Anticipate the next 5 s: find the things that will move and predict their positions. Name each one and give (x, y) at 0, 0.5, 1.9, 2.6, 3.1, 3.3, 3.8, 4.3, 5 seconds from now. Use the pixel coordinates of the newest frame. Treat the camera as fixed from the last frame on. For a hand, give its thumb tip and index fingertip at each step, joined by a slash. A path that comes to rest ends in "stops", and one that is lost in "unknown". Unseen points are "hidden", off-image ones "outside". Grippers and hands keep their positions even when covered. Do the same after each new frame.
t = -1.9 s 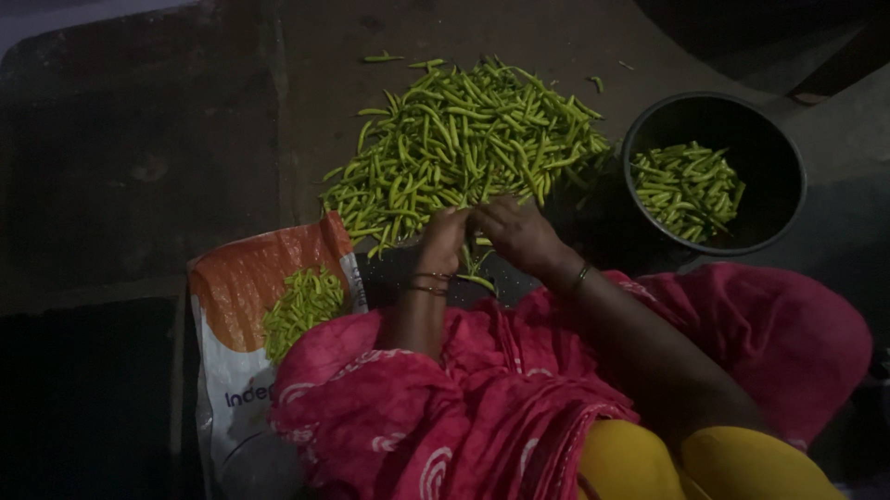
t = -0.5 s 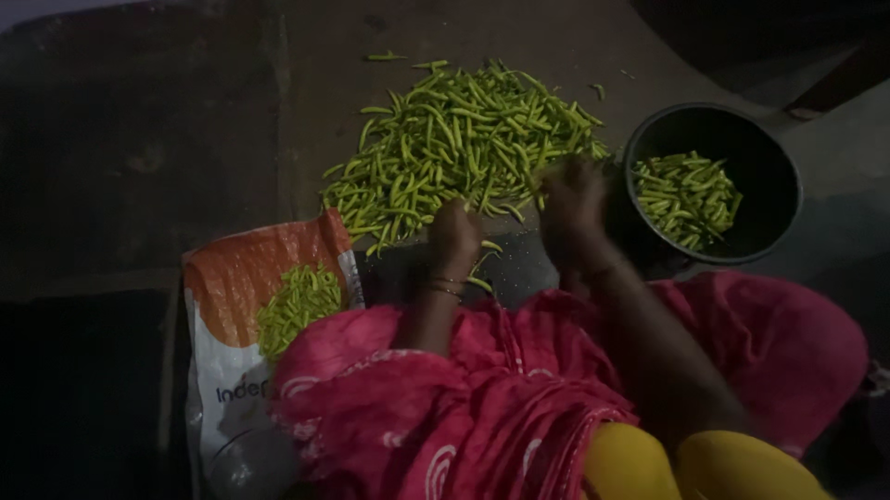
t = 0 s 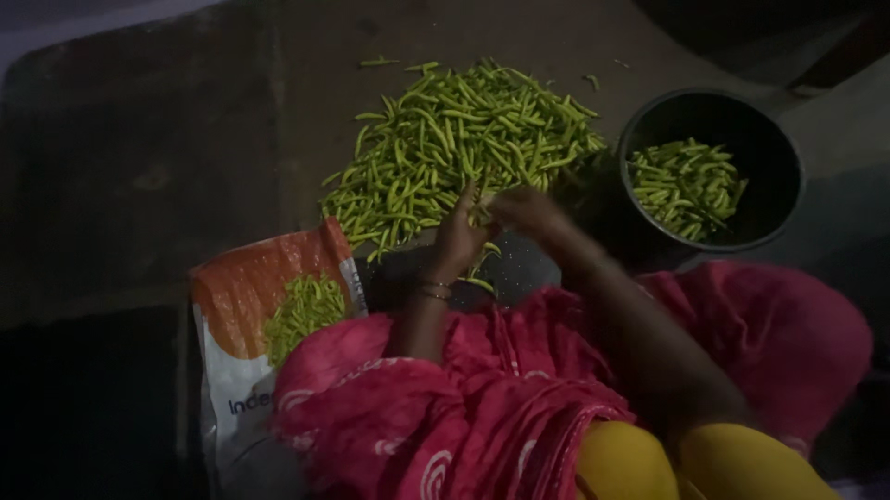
green chili: (481, 211) (507, 197) (546, 162) hidden hidden hidden hidden hidden hidden
green chili: hidden hidden hidden (468, 216) (490, 199) (495, 202) (477, 210) hidden hidden
slender green chili: hidden hidden hidden hidden hidden hidden hidden (445, 217) (473, 220)
left hand: (497, 224)/(470, 179) (472, 208)/(479, 202) (461, 200)/(463, 194) (423, 188)/(437, 187) (476, 207)/(482, 219) (478, 209)/(480, 222) (463, 209)/(461, 226) (425, 193)/(444, 191) (462, 195)/(471, 195)
right hand: (493, 201)/(497, 206) (530, 164)/(531, 176) (550, 169)/(552, 159) (489, 218)/(484, 210) (512, 196)/(505, 191) (514, 195)/(505, 187) (501, 196)/(499, 188) (529, 185)/(527, 173) (487, 203)/(487, 212)

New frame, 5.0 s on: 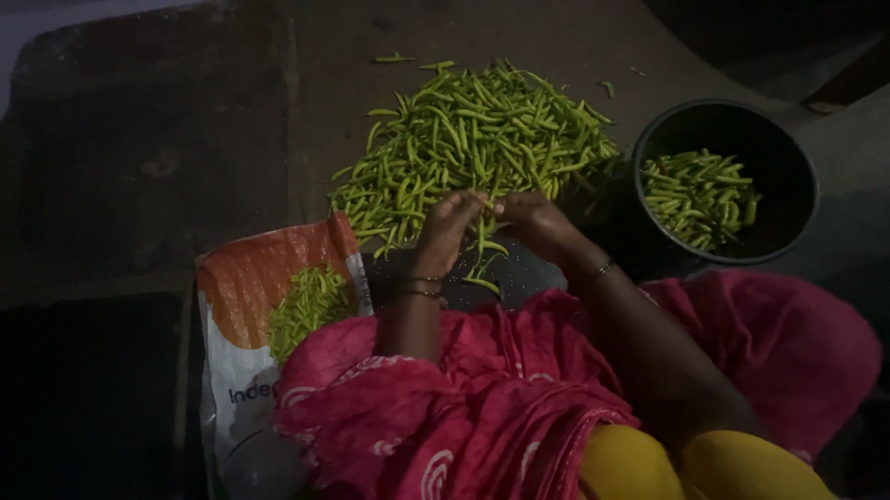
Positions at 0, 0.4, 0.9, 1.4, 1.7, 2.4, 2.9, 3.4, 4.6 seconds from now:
left hand: (473, 196)/(481, 196) (490, 209)/(491, 204) (437, 219)/(435, 213) (444, 245)/(447, 238) (437, 235)/(435, 210) (439, 259)/(433, 241) (445, 221)/(455, 232) (464, 206)/(459, 223) (474, 210)/(474, 201)
right hand: (498, 205)/(496, 214) (496, 213)/(497, 212) (518, 216)/(525, 215) (602, 177)/(608, 176) (488, 296)/(493, 297) (476, 269)/(478, 259) (458, 196)/(453, 191) (466, 189)/(462, 171) (487, 230)/(491, 236)

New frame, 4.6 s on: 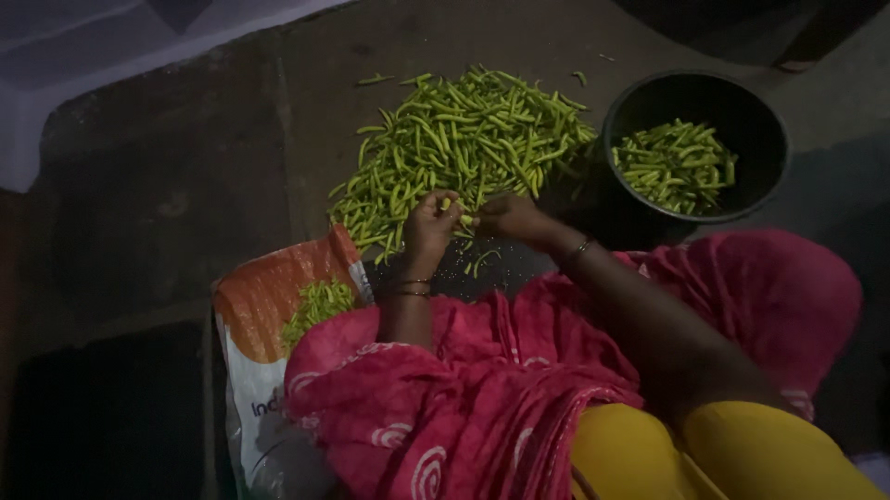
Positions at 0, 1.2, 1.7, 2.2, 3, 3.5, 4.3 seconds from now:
left hand: (460, 205)/(459, 196) (443, 277)/(448, 257) (460, 299)/(467, 271) (456, 310)/(459, 288) (438, 311)/(439, 287) (453, 312)/(449, 285) (463, 306)/(448, 285)
right hand: (475, 223)/(480, 229) (531, 301)/(536, 297) (540, 359)/(545, 352) (518, 366)/(519, 357) (495, 305)/(497, 292) (467, 265)/(467, 254) (460, 238)/(479, 234)

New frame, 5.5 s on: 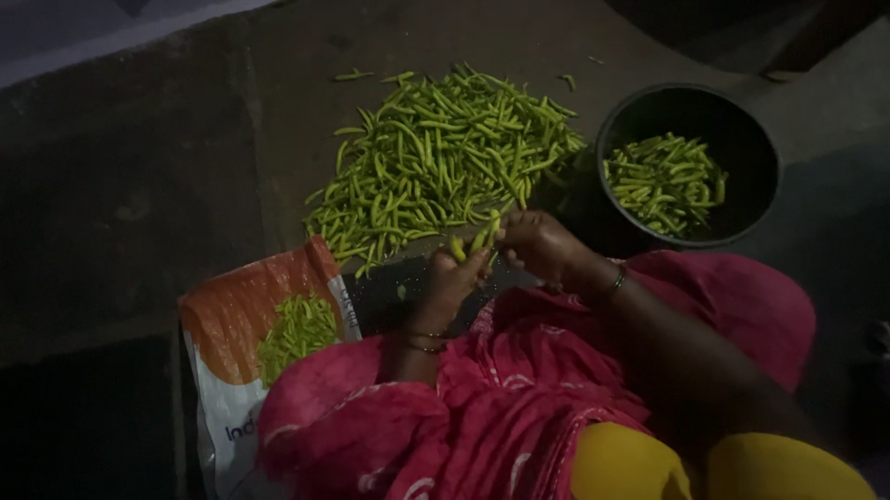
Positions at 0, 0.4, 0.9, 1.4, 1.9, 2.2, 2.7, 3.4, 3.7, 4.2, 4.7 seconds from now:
slender green chili: (478, 242) (461, 234) (479, 264) (490, 237) hidden hidden hidden hidden hidden hidden hidden
pale green chili: (456, 249) (449, 241) (463, 247) (460, 249) (440, 244) (457, 255) (462, 250) (482, 260) (429, 239) hidden hidden
left hand: (480, 248)/(484, 246) (470, 242)/(474, 249) (484, 254)/(492, 243) (479, 252)/(489, 263) (460, 243)/(470, 246) (448, 237)/(468, 226) (441, 234)/(451, 234) (480, 250)/(476, 248) (411, 234)/(417, 237) (451, 255)/(455, 248) (444, 263)/(444, 257)
right hand: (500, 235)/(501, 242) (494, 232)/(492, 225) (507, 224)/(507, 220) (494, 221)/(498, 231) (549, 201)/(551, 183) (504, 237)/(502, 224) (471, 272)/(470, 261) (484, 246)/(485, 244) (482, 245)/(482, 249) (533, 195)/(542, 187) (538, 209)/(543, 205)

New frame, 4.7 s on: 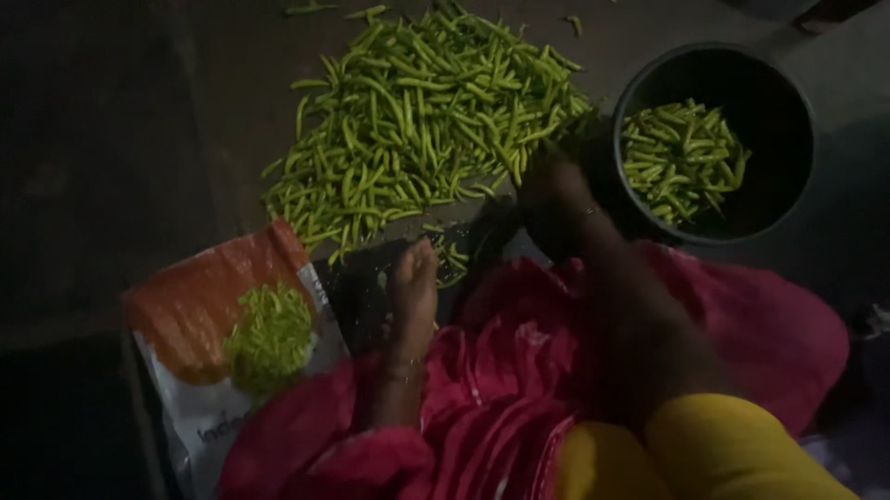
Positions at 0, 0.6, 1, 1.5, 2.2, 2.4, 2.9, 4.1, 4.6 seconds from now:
long green chili: hidden hidden hidden hidden (472, 200) (479, 216) (477, 222) hidden hidden
pale green chili: hidden hidden hidden hidden (516, 209) (511, 213) hidden hidden (497, 231)
left hand: (427, 249)/(426, 238) (443, 293)/(444, 283) (446, 289)/(449, 281) (446, 252)/(444, 243) (453, 229)/(465, 235) (454, 235)/(462, 239) (454, 239)/(454, 237) (456, 245)/(449, 218) (486, 249)/(495, 249)
right hand: (529, 177)/(534, 172) (525, 158)/(529, 143) (513, 155)/(512, 138) (502, 155)/(506, 148) (510, 207)/(496, 207) (493, 224)/(483, 208) (481, 222)/(491, 199) (638, 124)/(684, 80) (492, 207)/(470, 204)

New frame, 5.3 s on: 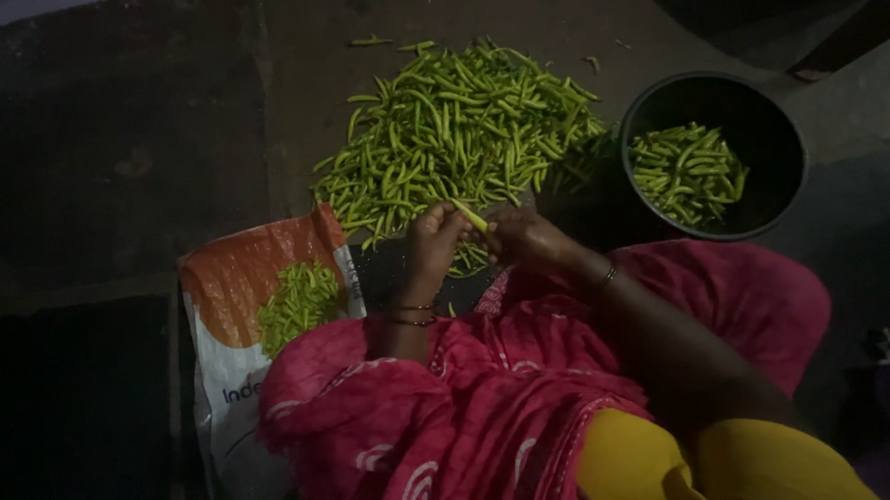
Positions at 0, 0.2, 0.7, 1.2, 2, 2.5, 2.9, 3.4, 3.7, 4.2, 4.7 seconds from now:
green chili: hidden hidden hidden hidden hidden hidden (477, 162) (439, 205) (479, 202) (494, 201) (491, 204)
long green chili: hidden hidden hidden hidden hidden hidden (496, 152) (503, 215) (500, 219) (514, 191) (517, 191)
left hand: (464, 211)/(470, 211) (468, 217)/(472, 216) (479, 232)/(474, 227) (449, 246)/(444, 227) (456, 268)/(456, 265) (462, 268)/(458, 264) (458, 216)/(457, 210) (453, 206)/(452, 208) (484, 216)/(487, 204) (484, 213)/(490, 212) (479, 223)/(483, 228)
right hand: (492, 225)/(485, 239) (488, 228)/(487, 241) (495, 256)/(497, 248) (575, 163)/(583, 160) (500, 201)/(514, 192) (517, 177)/(526, 173) (492, 170)/(496, 173) (512, 203)/(499, 213) (500, 211)/(491, 220) (506, 204)/(496, 201) (498, 204)/(495, 199)

